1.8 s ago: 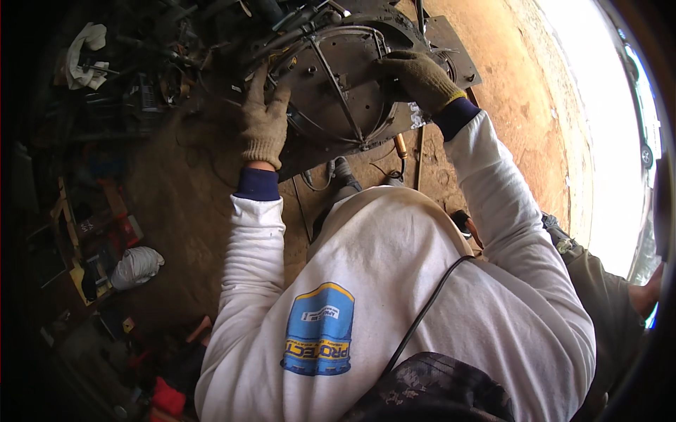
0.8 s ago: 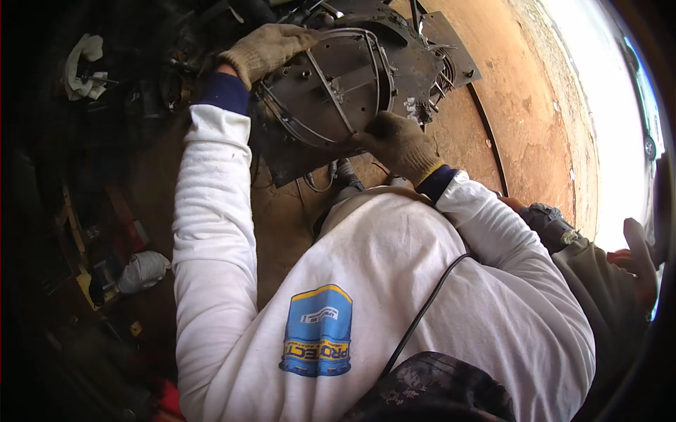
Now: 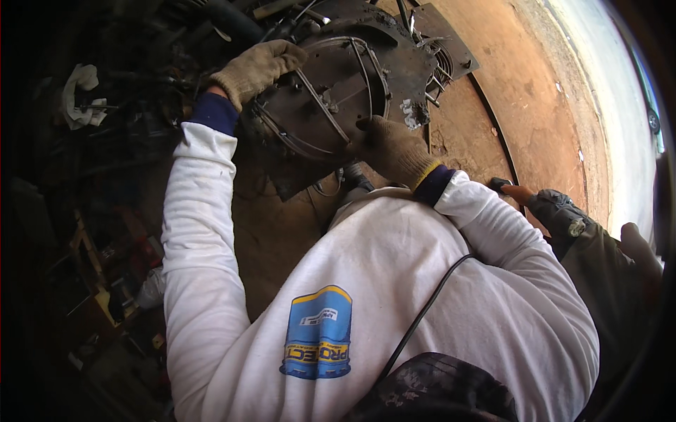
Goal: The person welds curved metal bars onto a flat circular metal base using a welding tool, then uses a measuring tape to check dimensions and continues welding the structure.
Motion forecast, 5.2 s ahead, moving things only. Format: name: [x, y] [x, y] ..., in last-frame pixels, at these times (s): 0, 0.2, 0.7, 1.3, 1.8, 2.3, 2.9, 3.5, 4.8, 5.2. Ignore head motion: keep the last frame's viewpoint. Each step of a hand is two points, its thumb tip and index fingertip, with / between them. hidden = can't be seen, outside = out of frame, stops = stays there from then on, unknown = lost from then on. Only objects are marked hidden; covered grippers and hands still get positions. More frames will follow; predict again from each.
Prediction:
domed frame of curved metal bars: [321, 100] [321, 99] [322, 99] [320, 98] [321, 99] [322, 99] [325, 100] [326, 100] [332, 92] [333, 92]
left hand: [282, 64]/[301, 56] [284, 62]/[303, 57] [291, 63]/[309, 62] [292, 64]/[304, 58] [304, 66]/[306, 68] [300, 65]/[304, 66] [312, 59]/[307, 67] [309, 64]/[305, 68] [290, 73]/[275, 72] [287, 76]/[272, 74]
right hand: [348, 146]/[364, 126] [344, 144]/[367, 120] [339, 142]/[354, 127] [337, 138]/[358, 114] [336, 139]/[356, 119] [361, 133]/[374, 104] [388, 130]/[392, 101] [392, 130]/[390, 107] [389, 138]/[376, 115] [392, 133]/[381, 110]

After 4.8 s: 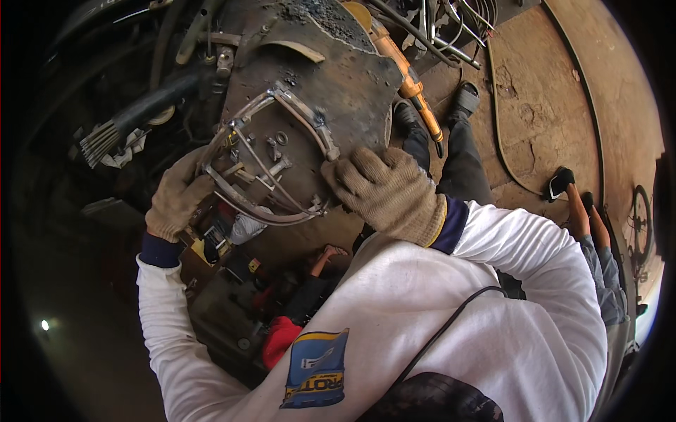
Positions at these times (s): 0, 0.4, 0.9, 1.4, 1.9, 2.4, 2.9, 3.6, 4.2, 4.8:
domed frame of curved metal bars: [269, 160] [269, 161] [266, 168] [269, 171] [274, 158] [273, 161] [280, 151] [277, 153] [273, 157] [271, 156]
left hand: [213, 177]/[216, 147] [215, 176]/[216, 146] [220, 175]/[221, 138] [210, 142]/[223, 141] [225, 150]/[232, 120] [224, 163]/[237, 132] [230, 145]/[235, 116] [227, 128]/[241, 117] [220, 133]/[235, 123] [215, 139]/[233, 117]
right hand: [359, 187]/[331, 168] [358, 187]/[332, 166] [355, 195]/[335, 163] [347, 204]/[327, 158] [340, 196]/[341, 145] [334, 196]/[334, 146] [344, 188]/[355, 137] [342, 200]/[343, 148] [366, 197]/[373, 185] [355, 181]/[358, 161]

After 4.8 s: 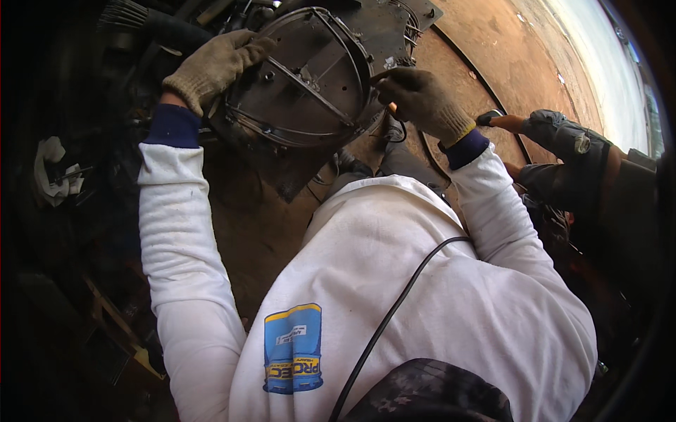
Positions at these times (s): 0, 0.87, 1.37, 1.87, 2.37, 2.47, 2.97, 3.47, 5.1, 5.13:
domed frame of curved metal bars: [301, 80] [276, 83] [297, 82] stops
left hand: [263, 40]/[271, 43] [209, 47]/[217, 45] [249, 47]/[241, 54] [260, 45]/[247, 58] [259, 48]/[243, 59] [258, 50]/[242, 60] [264, 50]/[244, 59] [264, 51]/[244, 57] [267, 51]/[251, 58] [266, 52]/[250, 59]
right hand: [387, 86]/[379, 83] [356, 134]/[379, 115] [343, 114]/[356, 112] [342, 116]/[356, 113] [339, 123]/[355, 111] [339, 124]/[354, 113] [338, 123]/[354, 115] [336, 127]/[355, 118] [341, 124]/[354, 128] [341, 123]/[353, 127]

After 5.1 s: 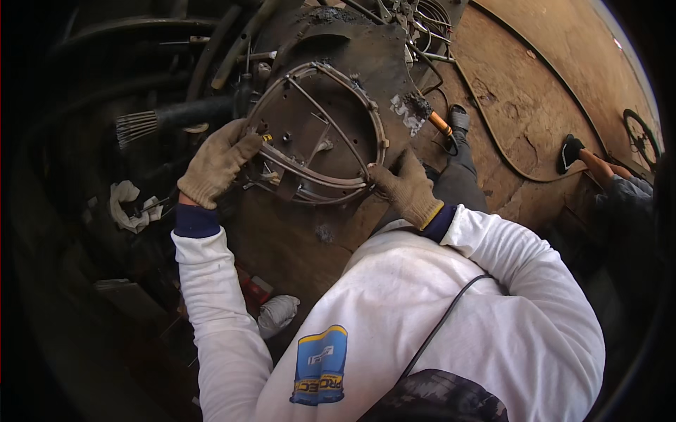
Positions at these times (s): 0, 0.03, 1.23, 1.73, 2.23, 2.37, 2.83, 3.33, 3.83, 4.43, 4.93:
domed frame of curved metal bars: [316, 137] [315, 139] [316, 137] [314, 140] [315, 142] [314, 142] [331, 129] [314, 136] [326, 134] [312, 155] [320, 149]
left hand: [263, 135]/[262, 129] [262, 136]/[262, 130] [256, 127]/[267, 106] [280, 105]/[275, 105] [282, 102]/[302, 87] [283, 100]/[286, 90] [304, 89]/[299, 76] [289, 100]/[280, 93] [287, 106]/[288, 100] [272, 139]/[281, 126] [279, 120]/[281, 117]
right hand: [369, 168]/[391, 162] [369, 168]/[390, 161] [383, 150]/[384, 139] [375, 237]/[361, 222] [342, 211]/[331, 202] [339, 210]/[336, 204] [347, 204]/[346, 199] [340, 211]/[338, 202] [272, 49]/[269, 39] [270, 87]/[261, 82] [281, 49]/[284, 35]

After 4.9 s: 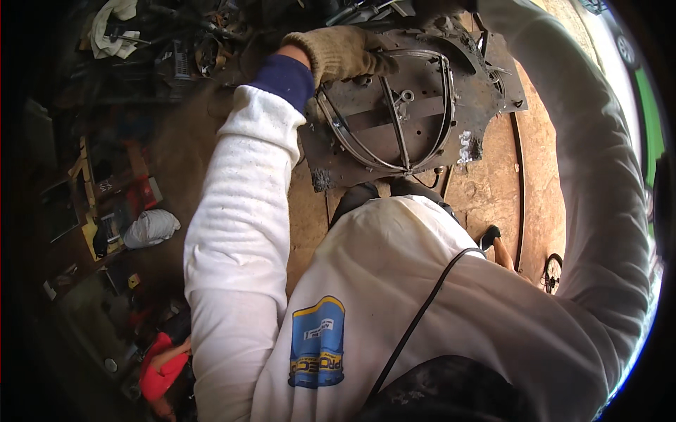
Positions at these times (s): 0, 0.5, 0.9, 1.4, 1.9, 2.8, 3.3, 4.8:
domed frame of curved metal bars: [389, 113] [391, 103] [399, 99] [408, 105] [393, 109] [389, 110] [391, 111] [396, 110]
metal-handled hammer: hidden [515, 114] [415, 256] [362, 257] [372, 205] [365, 190] [391, 199] [372, 181]
left hand: [388, 67]/[378, 63] [380, 52]/[390, 52] [408, 58]/[399, 48] [412, 46]/[419, 43] [417, 62]/[399, 51] [416, 61]/[394, 43] [416, 61]/[389, 47] [425, 62]/[398, 46]
right hand: [424, 26]/[430, 20] [505, 143]/[487, 126] [380, 242]/[394, 207] [379, 267]/[375, 225] [360, 223]/[369, 219] [358, 201]/[356, 199] [377, 217]/[375, 208] [366, 197]/[366, 203]

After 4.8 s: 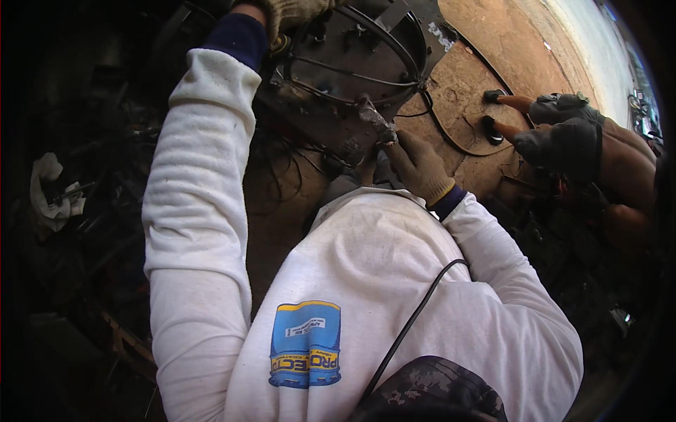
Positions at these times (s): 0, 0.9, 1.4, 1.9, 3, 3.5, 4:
domed frame of curved metal bars: [357, 53] [356, 58] [349, 57] [354, 53] [367, 42] [355, 48] [337, 63]
metal-handled hammer: [383, 130] [381, 134] [379, 133] [383, 134] [449, 73] [451, 64] [446, 75]
left hand: outside/[315, 5] [322, 3]/[327, 4] [331, 13]/[324, 5] outside/[324, 22] [336, 10]/[311, 30] [340, 14]/[291, 37] [309, 30]/[286, 41]
right hand: [390, 145]/[392, 153] [385, 149]/[385, 155] [384, 150]/[383, 155] [386, 148]/[386, 156] [456, 87]/[448, 84] [453, 73]/[443, 74] [446, 82]/[438, 85]

